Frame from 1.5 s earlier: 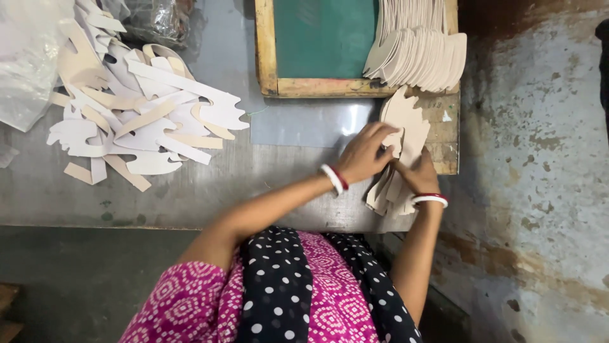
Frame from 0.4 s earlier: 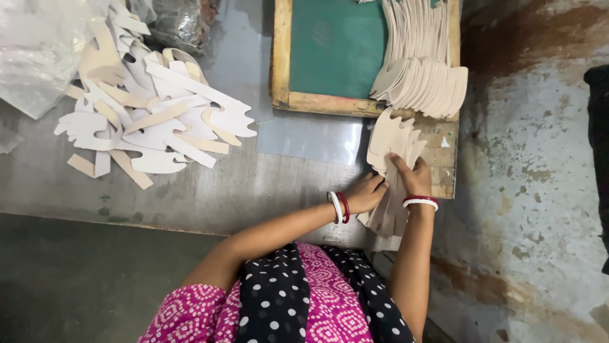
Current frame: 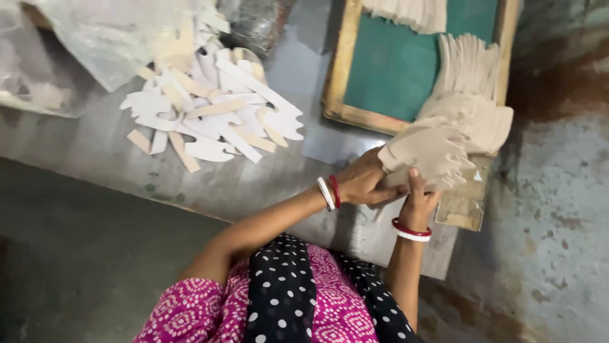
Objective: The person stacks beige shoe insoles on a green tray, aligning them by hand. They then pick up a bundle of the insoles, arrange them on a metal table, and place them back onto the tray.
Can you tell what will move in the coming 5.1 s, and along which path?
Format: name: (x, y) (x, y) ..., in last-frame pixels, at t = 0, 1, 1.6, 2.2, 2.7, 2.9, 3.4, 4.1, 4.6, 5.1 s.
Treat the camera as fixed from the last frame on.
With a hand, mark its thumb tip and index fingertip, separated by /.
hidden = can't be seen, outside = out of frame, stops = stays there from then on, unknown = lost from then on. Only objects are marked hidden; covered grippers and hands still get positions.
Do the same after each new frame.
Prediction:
bundle of beige shoe insoles: (417, 168) (331, 169) (311, 167) (305, 163) (306, 161) (311, 160) (308, 154) (302, 162) (303, 161) (318, 164)
left hand: (405, 188)/(409, 160) (328, 196)/(323, 170) (318, 190)/(319, 142) (326, 193)/(319, 148) (323, 181)/(322, 136) (325, 181)/(322, 130) (338, 182)/(327, 137) (328, 192)/(326, 149) (332, 191)/(334, 147) (334, 181)/(334, 147)
right hand: (410, 171)/(429, 157) (372, 176)/(398, 131) (348, 193)/(359, 159) (334, 187)/(346, 136) (334, 182)/(343, 149) (338, 180)/(353, 147) (331, 176)/(349, 131) (324, 186)/(337, 154) (323, 183)/(337, 153) (344, 200)/(366, 156)

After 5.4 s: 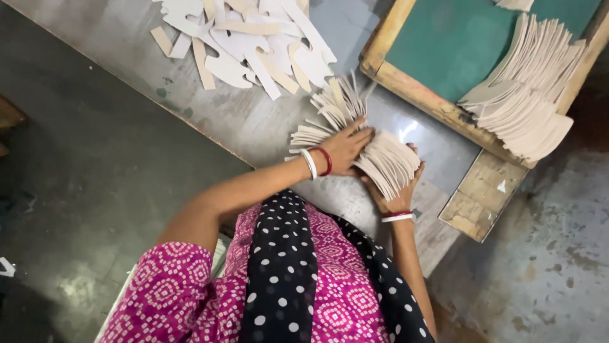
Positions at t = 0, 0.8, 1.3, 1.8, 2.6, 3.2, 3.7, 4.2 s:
bundle of beige shoe insoles: (363, 141) (361, 120) (361, 91) (366, 109) (349, 97) (309, 79) (311, 81) (317, 86)
left hand: (362, 173)/(375, 134) (379, 151)/(388, 113) (376, 132)/(381, 101) (383, 151)/(383, 114) (368, 138)/(367, 103) (342, 119)/(349, 77) (338, 126)/(349, 78) (341, 134)/(361, 80)
right hand: (359, 176)/(386, 145) (368, 146)/(396, 109) (363, 125)/(393, 74) (366, 134)/(424, 63) (357, 130)/(389, 70) (374, 112)/(364, 44) (358, 105)/(361, 84) (353, 128)/(366, 102)

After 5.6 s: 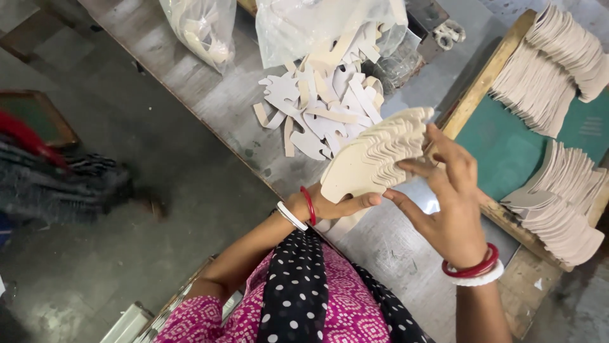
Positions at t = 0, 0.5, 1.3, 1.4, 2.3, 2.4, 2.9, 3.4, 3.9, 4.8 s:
bundle of beige shoe insoles: (373, 159) (378, 166) (380, 179) (381, 177) (380, 196) (375, 198) (366, 189) (372, 189) (371, 190) (380, 195)
left hand: (379, 199)/(385, 146) (379, 209)/(394, 165) (374, 227)/(389, 173) (375, 228)/(389, 180) (385, 229)/(391, 191) (381, 223)/(395, 192) (372, 204)/(386, 184) (379, 217)/(383, 192) (381, 220)/(394, 184) (390, 226)/(407, 185)
right hand: (387, 196)/(404, 167) (390, 201)/(424, 166) (387, 213)/(422, 189) (393, 212)/(425, 188) (411, 242)/(461, 222) (429, 222)/(458, 211) (384, 229)/(418, 193) (391, 220)/(411, 197) (384, 215)/(414, 189) (398, 225)/(426, 207)

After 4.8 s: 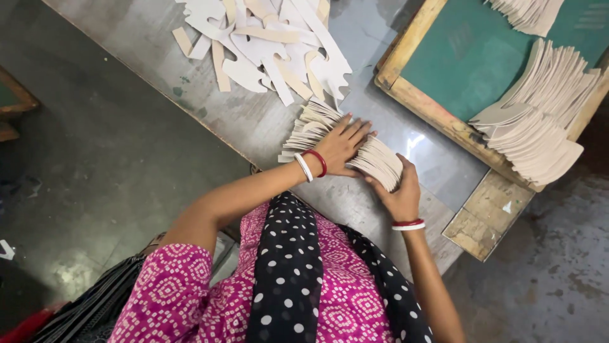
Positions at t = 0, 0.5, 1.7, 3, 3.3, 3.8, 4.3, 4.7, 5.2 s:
left hand: (360, 177)/(375, 130) (364, 182)/(374, 130) (364, 177)/(373, 129) (371, 175)/(377, 138) (372, 176)/(384, 131) (379, 171)/(391, 136) (374, 168)/(389, 139) (361, 168)/(378, 142) (350, 164)/(374, 133)
right hand: (365, 178)/(395, 154) (406, 182)/(424, 157) (362, 166)/(400, 136) (362, 159)/(396, 142) (361, 163)/(394, 143) (352, 175)/(395, 149) (361, 169)/(396, 142) (363, 172)/(391, 151) (362, 167)/(392, 151)

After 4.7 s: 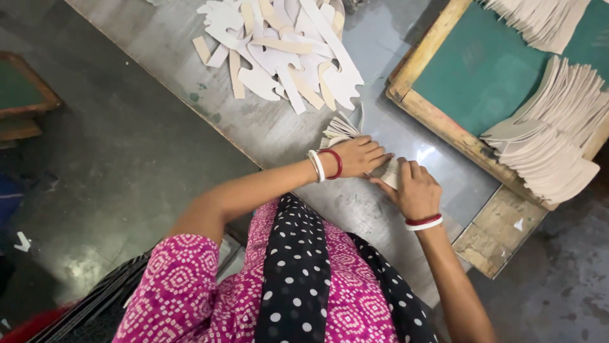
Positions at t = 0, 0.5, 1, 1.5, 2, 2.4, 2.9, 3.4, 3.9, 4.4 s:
left hand: (371, 177)/(389, 151) (360, 171)/(385, 143) (356, 179)/(378, 143) (356, 178)/(379, 128) (352, 182)/(369, 174) (348, 169)/(360, 159) (339, 180)/(351, 169) (346, 161)/(354, 152) (349, 160)/(360, 144) (347, 159)/(351, 146)

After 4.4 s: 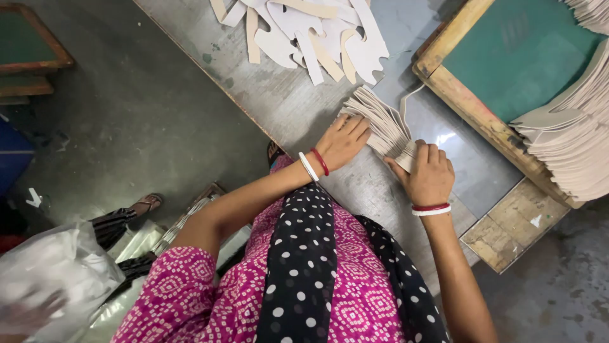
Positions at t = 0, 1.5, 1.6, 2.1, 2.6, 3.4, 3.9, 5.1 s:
left hand: (361, 142)/(366, 129) (357, 139)/(368, 122) (359, 140)/(370, 120) (361, 141)/(369, 119) (360, 140)/(376, 117) (394, 157)/(415, 133) (368, 147)/(386, 108) (385, 163)/(413, 129)
right hand: (386, 160)/(420, 145) (389, 159)/(423, 144) (389, 159)/(424, 144) (389, 160)/(424, 145) (389, 160)/(422, 145) (388, 164)/(421, 148) (385, 166)/(418, 148) (405, 175)/(420, 148)

